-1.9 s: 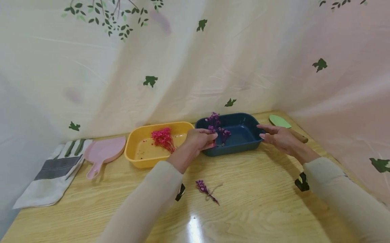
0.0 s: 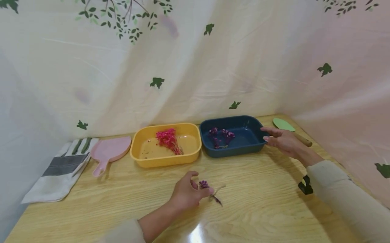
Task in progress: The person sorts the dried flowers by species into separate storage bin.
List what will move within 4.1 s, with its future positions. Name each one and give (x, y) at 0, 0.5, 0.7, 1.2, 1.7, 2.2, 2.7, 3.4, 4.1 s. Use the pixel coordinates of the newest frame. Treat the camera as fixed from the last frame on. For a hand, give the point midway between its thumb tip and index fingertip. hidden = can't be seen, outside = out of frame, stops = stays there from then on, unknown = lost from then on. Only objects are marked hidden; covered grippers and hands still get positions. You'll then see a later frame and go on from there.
purple dried flower sprig tied with twine: (207, 189) (207, 191) (207, 188) (201, 184) (203, 182) (209, 186) (212, 166) (214, 131) (225, 139)
left hand: (206, 181) (209, 191) (211, 186) (197, 187) (201, 189) (204, 190) (211, 172) (215, 137) (213, 132)

